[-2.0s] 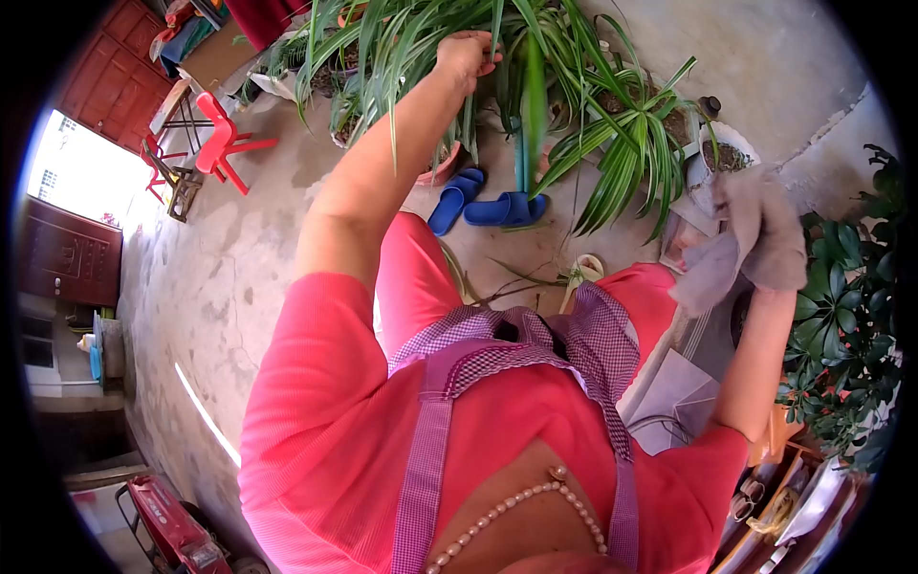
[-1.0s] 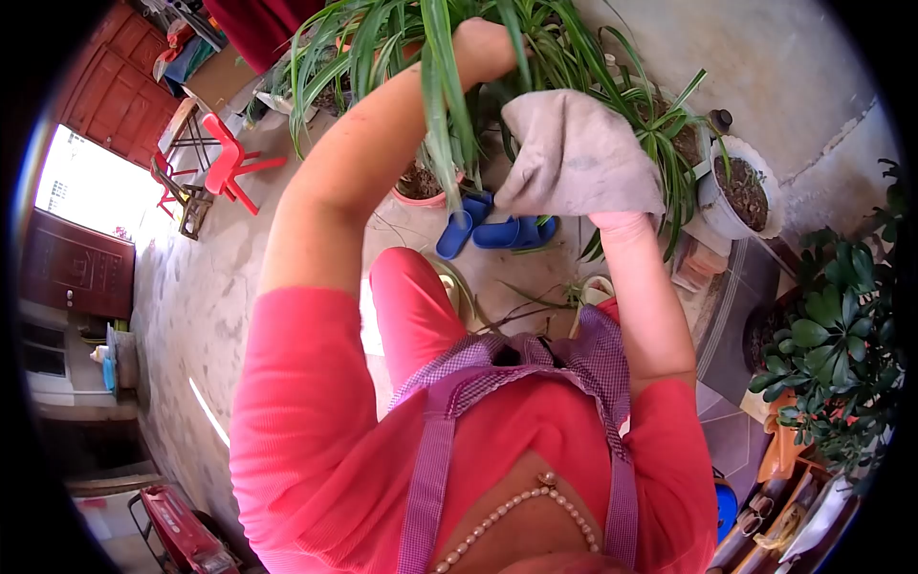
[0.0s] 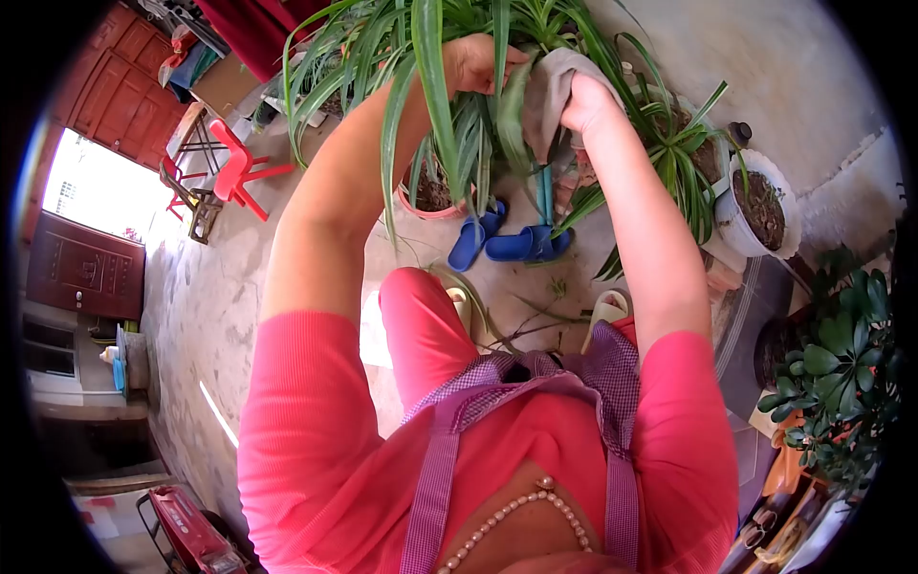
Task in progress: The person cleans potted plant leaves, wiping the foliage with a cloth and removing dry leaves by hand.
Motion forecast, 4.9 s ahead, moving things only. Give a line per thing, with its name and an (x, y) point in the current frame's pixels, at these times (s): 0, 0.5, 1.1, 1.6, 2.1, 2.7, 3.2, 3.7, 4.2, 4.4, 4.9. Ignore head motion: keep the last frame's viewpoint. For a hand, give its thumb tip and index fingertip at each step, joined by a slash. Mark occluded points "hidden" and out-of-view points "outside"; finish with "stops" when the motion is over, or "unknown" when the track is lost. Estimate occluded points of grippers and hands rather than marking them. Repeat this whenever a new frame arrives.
gray cloth: (556, 89) (575, 60) (572, 115) (613, 182) (662, 277) (714, 332) (602, 113) (594, 104) (588, 119) (576, 117) (573, 103)
left hand: (529, 61)/(528, 71) (543, 91)/(537, 97) (515, 70)/(518, 79) (526, 75)/(528, 79) (514, 68)/(510, 65) (519, 76)/(512, 63) (498, 78)/(520, 64) (490, 81)/(484, 75) (484, 99)/(493, 99) (507, 98)/(506, 102) (534, 100)/(532, 116)
right hand: (557, 50)/(536, 53) (541, 46)/(533, 49) (558, 84)/(555, 90) (598, 147)/(594, 153) (642, 252)/(638, 266) (738, 287)/(717, 275) (563, 95)/(554, 77) (568, 99)/(560, 84) (561, 114)/(566, 107) (554, 105)/(554, 102) (557, 80)/(549, 85)

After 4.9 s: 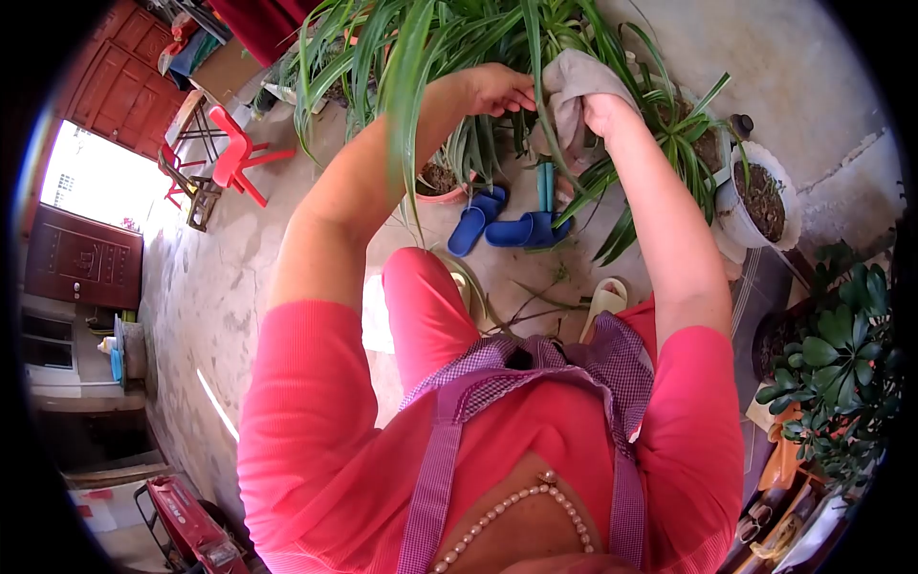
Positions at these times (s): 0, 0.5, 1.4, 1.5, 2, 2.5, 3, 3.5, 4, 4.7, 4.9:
gray cloth: (577, 86) (581, 61) (605, 179) (613, 196) (636, 314) (663, 250) (570, 77) (578, 79) (575, 84) (559, 59) (562, 42)
left hand: (539, 82)/(536, 98) (557, 93)/(554, 97) (511, 48)/(524, 62) (509, 45)/(522, 58) (503, 48)/(507, 48) (535, 85)/(537, 76) (523, 92)/(518, 85) (510, 13)/(517, 19) (492, 46)/(498, 43) (531, 63)/(526, 66) (541, 66)/(535, 66)
right hand: (562, 63)/(554, 68) (544, 65)/(537, 76) (596, 145)/(588, 155) (604, 162)/(593, 167) (625, 300)/(630, 289) (673, 205)/(651, 193) (551, 65)/(553, 60) (554, 74)/(561, 73) (572, 102)/(571, 93) (542, 31)/(528, 40) (530, 29)/(522, 37)

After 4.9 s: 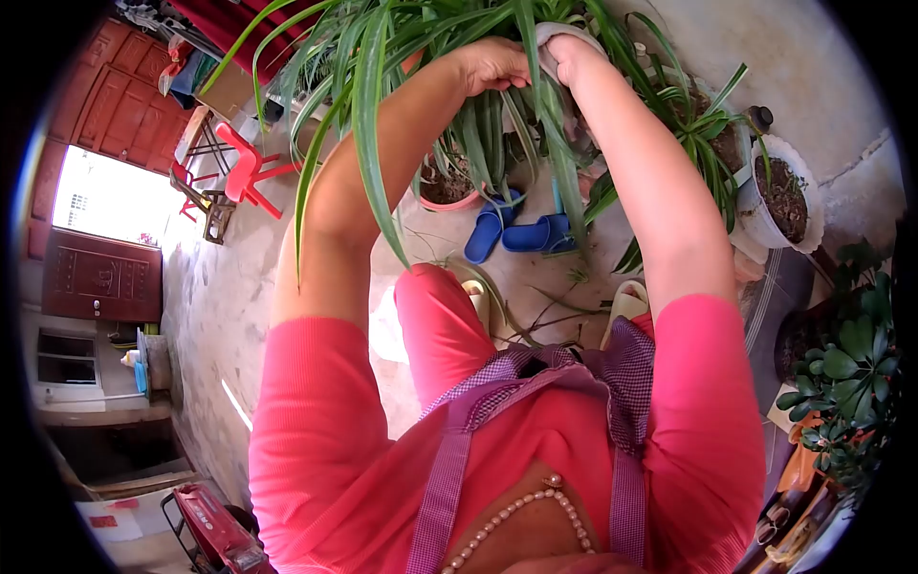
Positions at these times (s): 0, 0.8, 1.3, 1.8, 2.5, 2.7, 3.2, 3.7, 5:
gray cloth: (565, 40) (580, 113) (607, 199) (606, 301) (612, 326) (623, 318) (608, 310) (609, 201) (549, 52)
left hand: (543, 72)/(537, 72) (535, 73)/(534, 80) (552, 122)/(551, 124) (563, 181)/(565, 185) (542, 255)/(549, 258) (563, 290)/(579, 296) (549, 283)/(554, 279) (524, 120)/(517, 100) (512, 94)/(515, 104)
right hand: (530, 28)/(522, 37) (563, 82)/(554, 86) (593, 155)/(582, 168) (597, 274)/(597, 275) (638, 327)/(625, 307) (660, 316)/(638, 290) (643, 296)/(613, 272) (639, 190)/(619, 154) (499, 54)/(492, 61)

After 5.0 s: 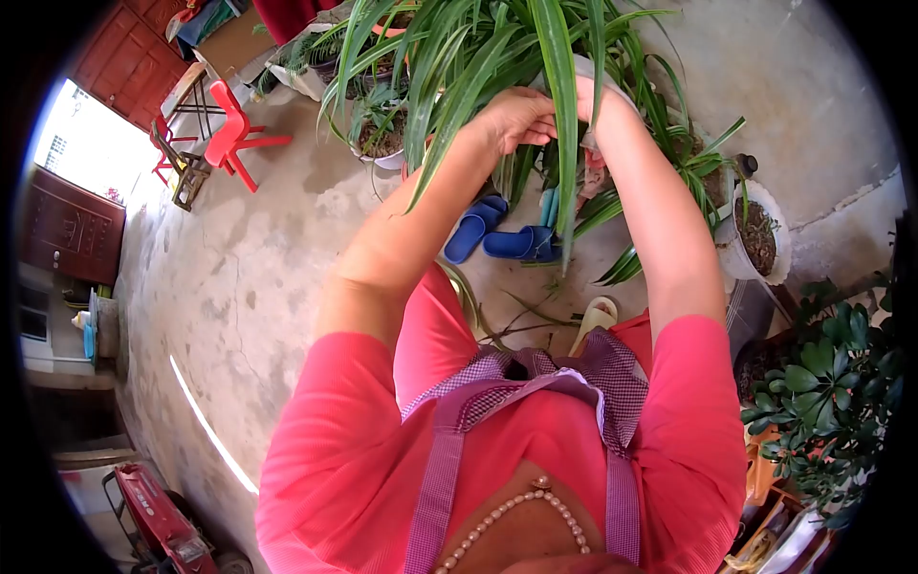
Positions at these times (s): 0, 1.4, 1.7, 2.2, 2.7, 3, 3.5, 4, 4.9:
gray cloth: (591, 75) (602, 114) (621, 150) (648, 219) (656, 280) (658, 310) (631, 332) (627, 285) (591, 63)
left hand: (563, 102)/(561, 112) (555, 132)/(558, 139) (549, 133)/(552, 138) (560, 154)/(562, 157) (529, 153)/(533, 151) (585, 134)/(586, 133) (563, 77)/(545, 59) (573, 55)/(569, 60) (556, 46)/(555, 52)
right hand: (547, 65)/(538, 69) (573, 99)/(574, 104) (597, 135)/(595, 138) (619, 205)/(620, 205) (640, 260)/(632, 250) (627, 295)/(620, 287) (617, 333)/(610, 308) (605, 304)/(613, 263) (562, 54)/(558, 56)

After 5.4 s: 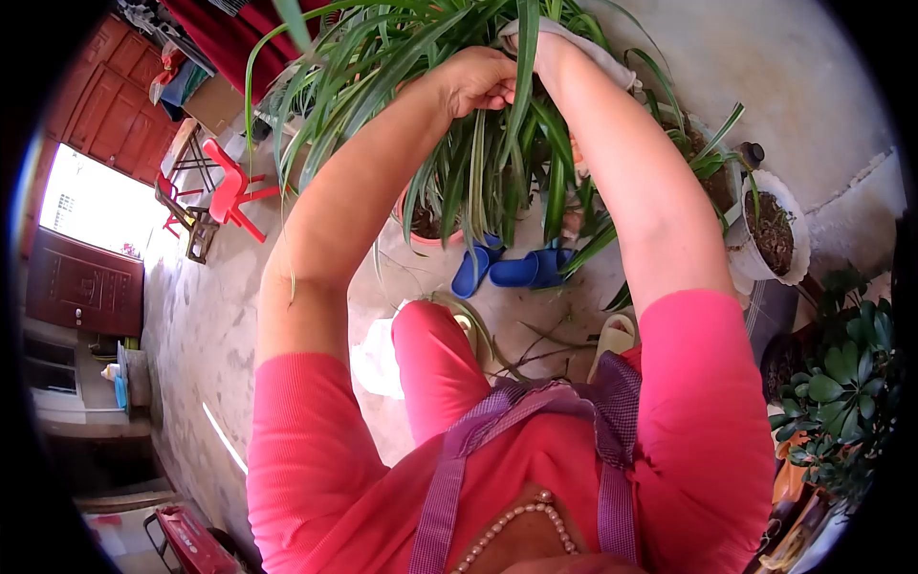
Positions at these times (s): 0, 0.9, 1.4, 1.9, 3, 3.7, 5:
gray cloth: (571, 43) (590, 115) (643, 169) (650, 209) (522, 219) (570, 167) (542, 126)
left hand: (533, 68)/(527, 75) (507, 81)/(509, 93) (476, 77)/(480, 80) (510, 125)/(513, 128) (516, 104)/(514, 120) (504, 95)/(505, 99) (514, 102)/(510, 106)
right hand: (499, 32)/(498, 39) (565, 90)/(571, 95) (622, 136)/(618, 136) (643, 180)/(632, 167) (502, 184)/(490, 173) (576, 127)/(567, 126) (529, 109)/(516, 107)

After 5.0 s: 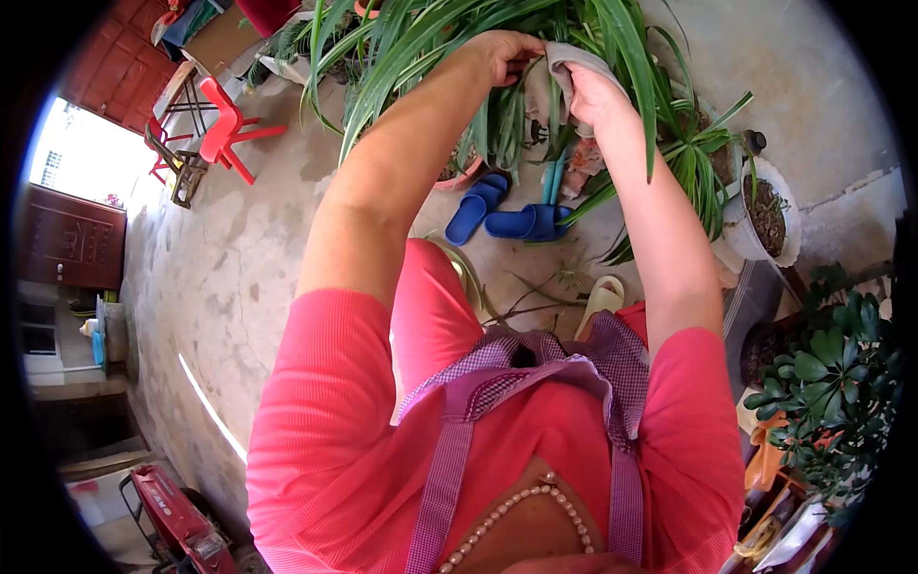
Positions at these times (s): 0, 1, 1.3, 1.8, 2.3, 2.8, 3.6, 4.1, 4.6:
gray cloth: (571, 69) (606, 143) (638, 222) (544, 194) (564, 126) (557, 121) (536, 84) (536, 122) (447, 185)
left hand: (544, 47)/(540, 50) (530, 53)/(529, 54) (514, 57)/(515, 57) (518, 67)/(515, 58) (513, 84)/(513, 67) (532, 65)/(527, 68) (516, 64)/(514, 67) (501, 53)/(499, 55) (500, 38)/(492, 42)
right hand: (562, 52)/(548, 49) (601, 113)/(594, 112) (645, 197)/(636, 188) (548, 192)/(549, 182) (546, 112)/(549, 117) (556, 107)/(553, 109) (525, 73)/(515, 67) (515, 111)/(515, 107) (458, 140)/(438, 136)

